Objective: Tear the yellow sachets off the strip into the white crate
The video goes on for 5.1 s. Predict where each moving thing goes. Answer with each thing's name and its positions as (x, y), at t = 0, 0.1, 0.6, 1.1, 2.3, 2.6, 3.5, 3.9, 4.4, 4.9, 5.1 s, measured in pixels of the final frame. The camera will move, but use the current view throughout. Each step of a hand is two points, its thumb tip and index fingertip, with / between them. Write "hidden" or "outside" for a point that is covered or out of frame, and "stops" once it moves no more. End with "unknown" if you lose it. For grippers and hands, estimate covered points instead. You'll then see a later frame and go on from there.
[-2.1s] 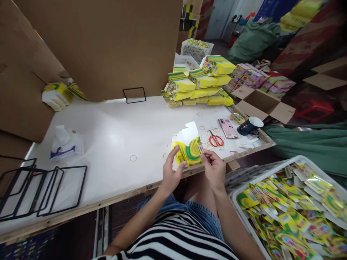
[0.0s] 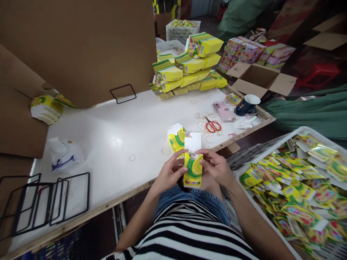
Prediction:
yellow-green paper carton: (193, 166) (194, 172) (191, 169) (191, 166) (222, 168) (244, 183) hidden hidden hidden hidden hidden
yellow-green paper carton: (177, 138) (177, 138) (177, 138) (177, 138) (177, 138) (179, 140) (189, 157) (191, 154) (192, 162) (198, 159) (198, 164)
left hand: (190, 169)/(188, 152) (191, 172)/(189, 159) (188, 167)/(188, 155) (190, 166)/(188, 152) (198, 165)/(197, 153) (188, 159)/(189, 147) (186, 164)/(193, 153) (191, 165)/(195, 156) (190, 159)/(194, 157) (194, 166)/(188, 146) (195, 168)/(191, 151)
right hand: (199, 161)/(196, 155) (200, 162)/(197, 163) (201, 154)/(195, 153) (193, 162)/(192, 151) (223, 158)/(223, 159) (219, 149)/(221, 143) (193, 158)/(194, 156) (195, 163)/(195, 158) (196, 158)/(194, 156) (204, 162)/(203, 147) (206, 163)/(202, 148)

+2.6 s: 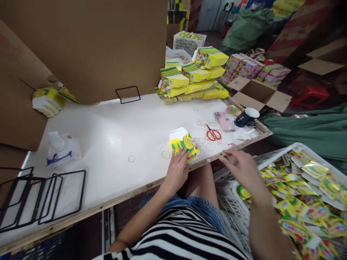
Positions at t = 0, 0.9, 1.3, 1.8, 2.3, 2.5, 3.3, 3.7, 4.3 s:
yellow-green paper carton: (183, 144) (194, 162) (196, 159) (196, 167) (202, 165) (202, 170) (207, 178) (207, 178) (204, 174)
left hand: (189, 164)/(191, 152) (190, 169)/(196, 159) (194, 170)/(197, 162) (193, 164)/(196, 162) (197, 172)/(192, 151) (198, 174)/(195, 156) (202, 179)/(198, 158) (203, 177)/(202, 161) (203, 175)/(202, 159)
right hand: (221, 156)/(223, 151) (196, 163)/(196, 162) (197, 168)/(196, 164) (198, 164)/(196, 162) (207, 168)/(206, 153) (208, 169)/(205, 155) (212, 165)/(210, 172) (219, 160)/(213, 152) (204, 168)/(204, 160)

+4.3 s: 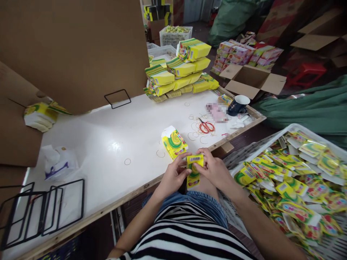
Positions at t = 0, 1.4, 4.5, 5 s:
yellow-green paper carton: (194, 169) (233, 155) (245, 164) hidden
white plastic crate of cartons: (293, 190) (293, 190) (293, 190) (285, 171)
left hand: (193, 170)/(192, 155) (215, 149)/(216, 138) (208, 142)/(217, 130) (260, 151)/(262, 139)
right hand: (196, 163)/(195, 155) (255, 178)/(273, 181) (225, 179)/(229, 170) (280, 142)/(286, 137)

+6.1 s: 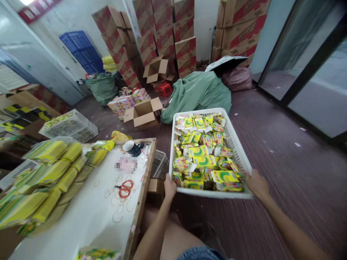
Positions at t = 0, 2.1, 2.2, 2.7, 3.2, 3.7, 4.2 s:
yellow-green paper carton: (98, 254) (98, 254) (98, 254) (110, 258) outside outside outside
white plastic crate of cartons: (206, 153) (197, 162) stops
right hand: (242, 166)/(246, 169) outside/(112, 242) outside/(108, 251) outside outside outside outside

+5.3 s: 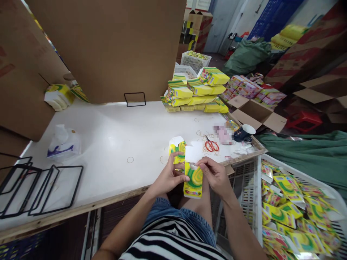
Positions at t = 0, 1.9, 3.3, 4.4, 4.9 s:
yellow-green paper carton: (177, 149) (179, 150) (184, 173) (194, 162) (193, 172)
left hand: (192, 181)/(187, 159) (189, 167)/(191, 155) (185, 168)/(193, 162) (190, 167)/(185, 149) (192, 174)/(187, 158)

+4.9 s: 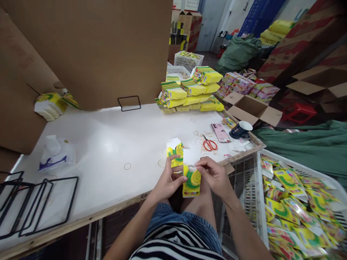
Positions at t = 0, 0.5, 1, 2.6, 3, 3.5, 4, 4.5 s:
yellow-green paper carton: (191, 177) (191, 169) (191, 176) hidden hidden hidden hidden hidden
yellow-green paper carton: (175, 152) (175, 152) (175, 152) (175, 152) (178, 155) (183, 155) (183, 169) (179, 173)
left hand: (190, 179)/(184, 161) (185, 172)/(188, 161) (191, 174)/(189, 159) (187, 165)/(185, 150) (181, 170)/(184, 156) (179, 162)/(175, 149) (188, 172)/(193, 168) (184, 171)/(187, 172)
right hand: (197, 168)/(196, 166) (204, 161)/(198, 158) (193, 169)/(192, 160) (249, 179)/(248, 169) (202, 160)/(201, 150) (196, 160)/(195, 158) (199, 168)/(201, 160) (196, 171)/(190, 158)

